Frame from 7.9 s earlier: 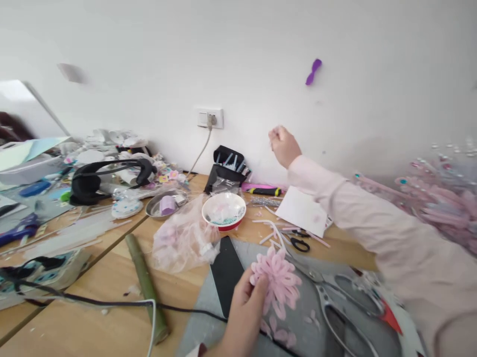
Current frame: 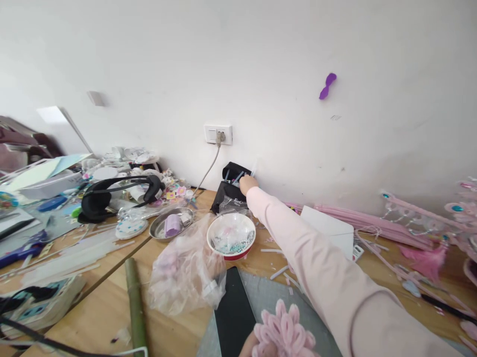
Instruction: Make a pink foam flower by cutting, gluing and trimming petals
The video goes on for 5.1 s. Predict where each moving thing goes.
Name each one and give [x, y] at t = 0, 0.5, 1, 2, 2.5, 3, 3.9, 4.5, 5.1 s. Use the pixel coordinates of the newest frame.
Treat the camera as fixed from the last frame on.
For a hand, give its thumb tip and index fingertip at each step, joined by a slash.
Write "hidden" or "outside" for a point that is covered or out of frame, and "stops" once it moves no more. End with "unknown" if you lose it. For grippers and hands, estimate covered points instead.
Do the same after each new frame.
translucent glue stick: [255, 169] [259, 170] [322, 237] outside outside outside outside outside outside
right hand: [235, 183]/[237, 180] [241, 179]/[243, 178] [313, 212]/[320, 217] outside outside outside outside outside outside

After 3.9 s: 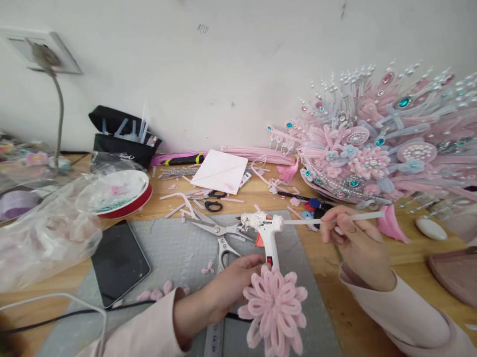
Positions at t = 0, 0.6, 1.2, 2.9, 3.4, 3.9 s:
pink looped-petal flower: [274, 309] [276, 307] [280, 308] [215, 244] stops
white hot glue gun: [264, 230] [263, 232] [263, 228] hidden [272, 269] hidden
translucent glue stick: [334, 219] [331, 224] [331, 233] hidden hidden hidden
left hand: [277, 275]/[279, 272] [277, 276]/[283, 277] [258, 247]/[277, 266] [202, 256]/[213, 236] stops
right hand: [338, 212]/[323, 220] [329, 224]/[314, 227] [258, 238]/[267, 252] unknown

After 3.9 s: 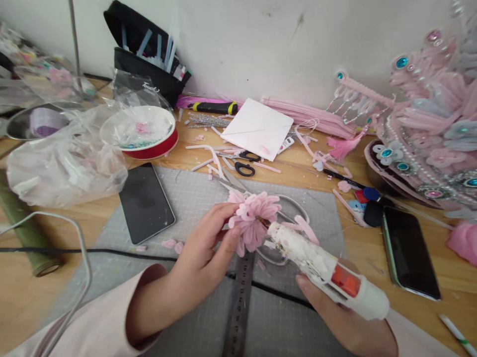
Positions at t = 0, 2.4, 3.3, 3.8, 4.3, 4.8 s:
pink looped-petal flower: [253, 218] [253, 246] [254, 247] [258, 258] [259, 266] [258, 266]
translucent glue stick: hidden [358, 216] [385, 250] stops
small pink petal: hidden [295, 241] [294, 241] [315, 240] [279, 255] [269, 256]
left hand: [239, 230]/[250, 209] [239, 242]/[236, 241] [240, 244]/[236, 243] [243, 248]/[237, 244] [250, 261]/[250, 231] [246, 264]/[261, 238]

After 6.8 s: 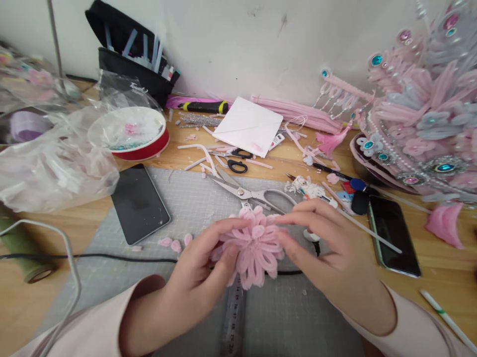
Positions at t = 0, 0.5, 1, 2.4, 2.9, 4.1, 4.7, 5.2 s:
small pink petal: [258, 232] [256, 228] [260, 234] [264, 241] [262, 239] [261, 236] [246, 232] [257, 245]
left hand: [234, 243]/[250, 225] [236, 240]/[248, 220] [236, 253]/[254, 230] [237, 259]/[262, 236] [238, 255]/[259, 232] [237, 253]/[255, 231] [240, 235]/[239, 237] [252, 259]/[255, 250]
right hand: [285, 231]/[279, 227] [294, 233]/[291, 244] [279, 239]/[271, 237] [278, 240]/[278, 241] [283, 239]/[279, 242] [297, 240]/[296, 251] [292, 306]/[301, 311] [264, 250]/[261, 248]

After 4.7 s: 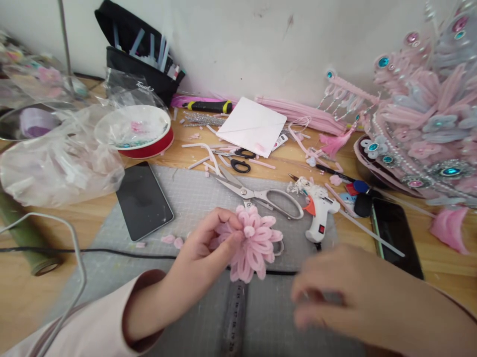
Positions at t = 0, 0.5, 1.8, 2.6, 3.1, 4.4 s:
pink looped-petal flower: [249, 241] [256, 252] [254, 256] [231, 210] [206, 181] [236, 218]
translucent glue stick: [372, 234] [372, 234] [372, 234] [372, 234] [372, 234] [381, 242]
small pink petal: [249, 231] [260, 244] [259, 242] [227, 200] [201, 174] [234, 209]
left hand: [244, 234]/[242, 235] [255, 258]/[258, 249] [256, 260]/[257, 237] [211, 209]/[217, 199] [204, 193]/[176, 160] [233, 215]/[231, 208]
right hand: [294, 305]/[302, 311] [267, 249]/[263, 247] [264, 243]/[266, 256] [284, 224]/[283, 228] [219, 250]/[221, 254] [310, 214]/[327, 231]

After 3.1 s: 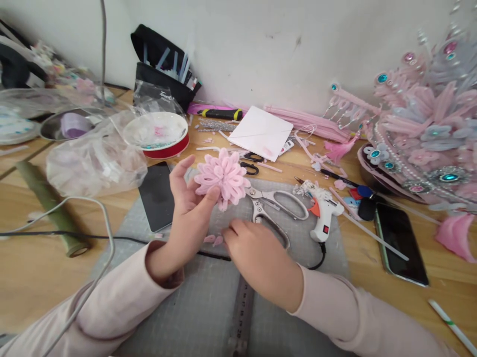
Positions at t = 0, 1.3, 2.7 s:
pink looped-petal flower: [223, 178] [247, 213] [247, 225]
white hot glue gun: [323, 206] [323, 202] [338, 227]
translucent glue stick: [376, 237] [383, 240] [413, 239]
small pink petal: [219, 172] [246, 204] [243, 216]
left hand: [221, 188]/[199, 159] [245, 210]/[243, 204] [244, 208]/[239, 215]
right hand: [229, 243]/[231, 248] [314, 215]/[331, 232] [322, 245]/[314, 243]

